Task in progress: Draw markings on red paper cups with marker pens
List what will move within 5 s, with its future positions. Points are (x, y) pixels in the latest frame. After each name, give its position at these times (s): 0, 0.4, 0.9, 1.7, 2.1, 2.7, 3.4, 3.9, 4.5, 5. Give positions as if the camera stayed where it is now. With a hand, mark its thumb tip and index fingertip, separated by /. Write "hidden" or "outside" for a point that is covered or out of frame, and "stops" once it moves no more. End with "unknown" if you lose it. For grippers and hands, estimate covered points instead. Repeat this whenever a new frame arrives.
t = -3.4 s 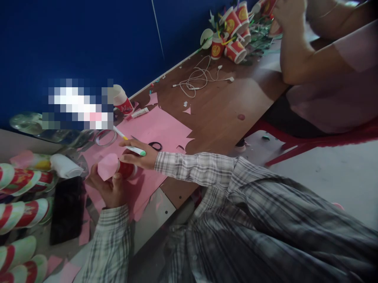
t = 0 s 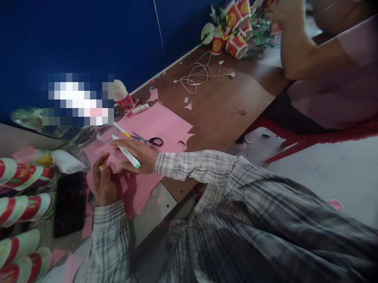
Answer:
white marker with green end: (128, 153) (128, 151) (127, 151) (128, 151) (139, 137) (141, 152) (141, 155) (139, 157) (140, 157) (140, 153)
right hand: (120, 165)/(111, 144) (120, 165)/(110, 144) (121, 166)/(109, 146) (123, 165)/(110, 145) (127, 138)/(120, 131) (128, 151)/(122, 153) (127, 157)/(129, 161) (125, 158)/(122, 159) (125, 158)/(123, 161) (126, 153)/(123, 156)

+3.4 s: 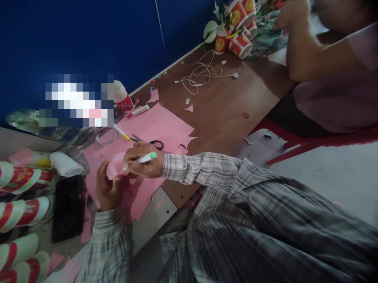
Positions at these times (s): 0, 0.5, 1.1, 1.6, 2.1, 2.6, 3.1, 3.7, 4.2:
right hand: (126, 163)/(128, 167) (124, 164)/(121, 165) (125, 164)/(122, 166) (125, 159)/(122, 161) (127, 160)/(125, 163) (123, 166)/(123, 169) (127, 161)/(124, 164) (126, 160)/(127, 163) (126, 161)/(128, 164)

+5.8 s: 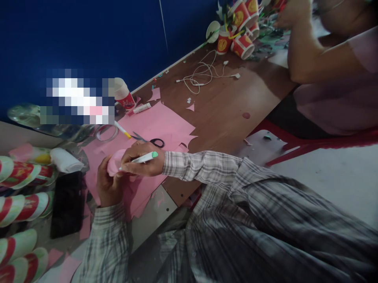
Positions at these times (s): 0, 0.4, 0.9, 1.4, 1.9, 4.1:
red paper cup with pink paper top: (119, 164) (119, 163) (119, 163) (120, 164) (121, 164) (126, 166)
white marker with green end: (141, 160) (143, 154) (142, 157) (143, 155) (144, 154) (132, 148)
right hand: (123, 167)/(123, 167) (127, 161)/(128, 163) (126, 161)/(128, 165) (127, 158)/(130, 160) (128, 156)/(131, 159) (129, 163)/(116, 148)

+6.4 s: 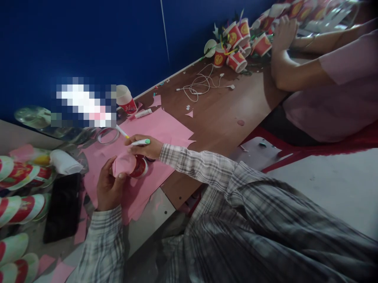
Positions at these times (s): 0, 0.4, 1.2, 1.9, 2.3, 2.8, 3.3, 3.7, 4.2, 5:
red paper cup with pink paper top: (129, 165) (131, 163) (129, 166) (129, 167) (130, 166) (131, 166) (131, 166) (124, 170) (128, 167) (123, 175)
white marker with green end: (138, 143) (139, 143) (139, 144) (138, 147) (138, 146) (139, 144) (141, 141) (143, 161) (136, 148) (143, 136)
right hand: (128, 150)/(125, 144) (129, 154)/(125, 147) (129, 156)/(126, 149) (127, 160)/(125, 150) (127, 159)/(125, 149) (123, 151)/(127, 152) (129, 144)/(128, 143) (149, 150)/(144, 164) (130, 156)/(126, 156) (139, 153)/(137, 128)

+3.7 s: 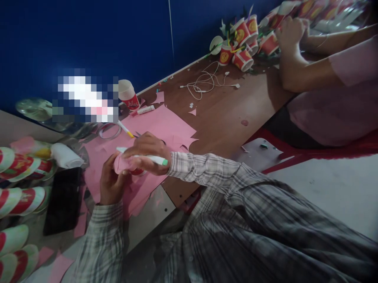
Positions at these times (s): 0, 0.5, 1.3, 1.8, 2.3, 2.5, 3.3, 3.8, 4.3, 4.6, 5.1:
red paper cup with pink paper top: (127, 165) (131, 162) (125, 170) (115, 175) (108, 164) stops
white marker with green end: (145, 157) (138, 144) (145, 132) (146, 130) (144, 127) (143, 130) (119, 175) (123, 176) (122, 177) (123, 176) (80, 151)
yellow-green marker cap: hidden hidden hidden hidden (97, 170) (82, 172) (95, 170) (100, 172) (94, 171) (90, 171) (84, 171)
left hand: (126, 170)/(117, 154) (127, 170)/(118, 153) (127, 171)/(117, 153) (120, 172)/(112, 154) (96, 174)/(93, 157) (89, 173)/(84, 162) (97, 172)/(96, 163) (103, 175)/(101, 164) (107, 180)/(96, 167) (110, 180)/(101, 167) (87, 171)/(84, 164)
right hand: (152, 146)/(146, 161) (133, 152)/(128, 152) (140, 149)/(139, 124) (138, 137)/(144, 124) (135, 136)/(139, 118) (140, 138)/(133, 122) (127, 183)/(116, 177) (127, 183)/(113, 183) (129, 182)/(113, 185) (130, 180)/(121, 180) (134, 156)/(124, 140)

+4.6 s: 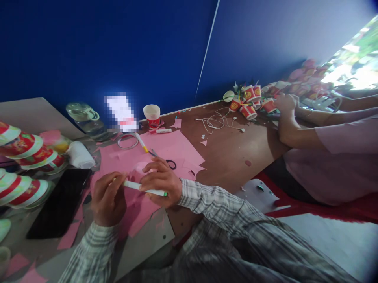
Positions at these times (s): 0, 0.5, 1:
white marker with green end: (144, 188) (107, 155) (95, 158)
left hand: (124, 188)/(125, 174) (105, 175)/(103, 167) (109, 172)/(107, 163)
right hand: (147, 194)/(140, 192) (162, 173)/(153, 156) (159, 164)/(153, 154)

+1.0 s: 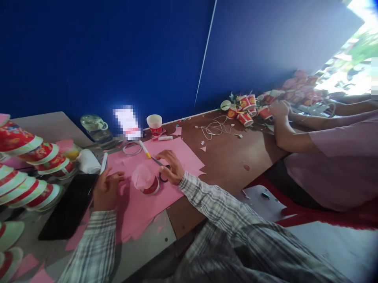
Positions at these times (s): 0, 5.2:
white marker with yellow tip: (145, 149) (17, 196)
yellow marker cap: (149, 156) (111, 235)
left hand: (116, 176)/(114, 167) (8, 197)/(37, 184)
right hand: (161, 167)/(156, 158) (105, 246)/(110, 251)

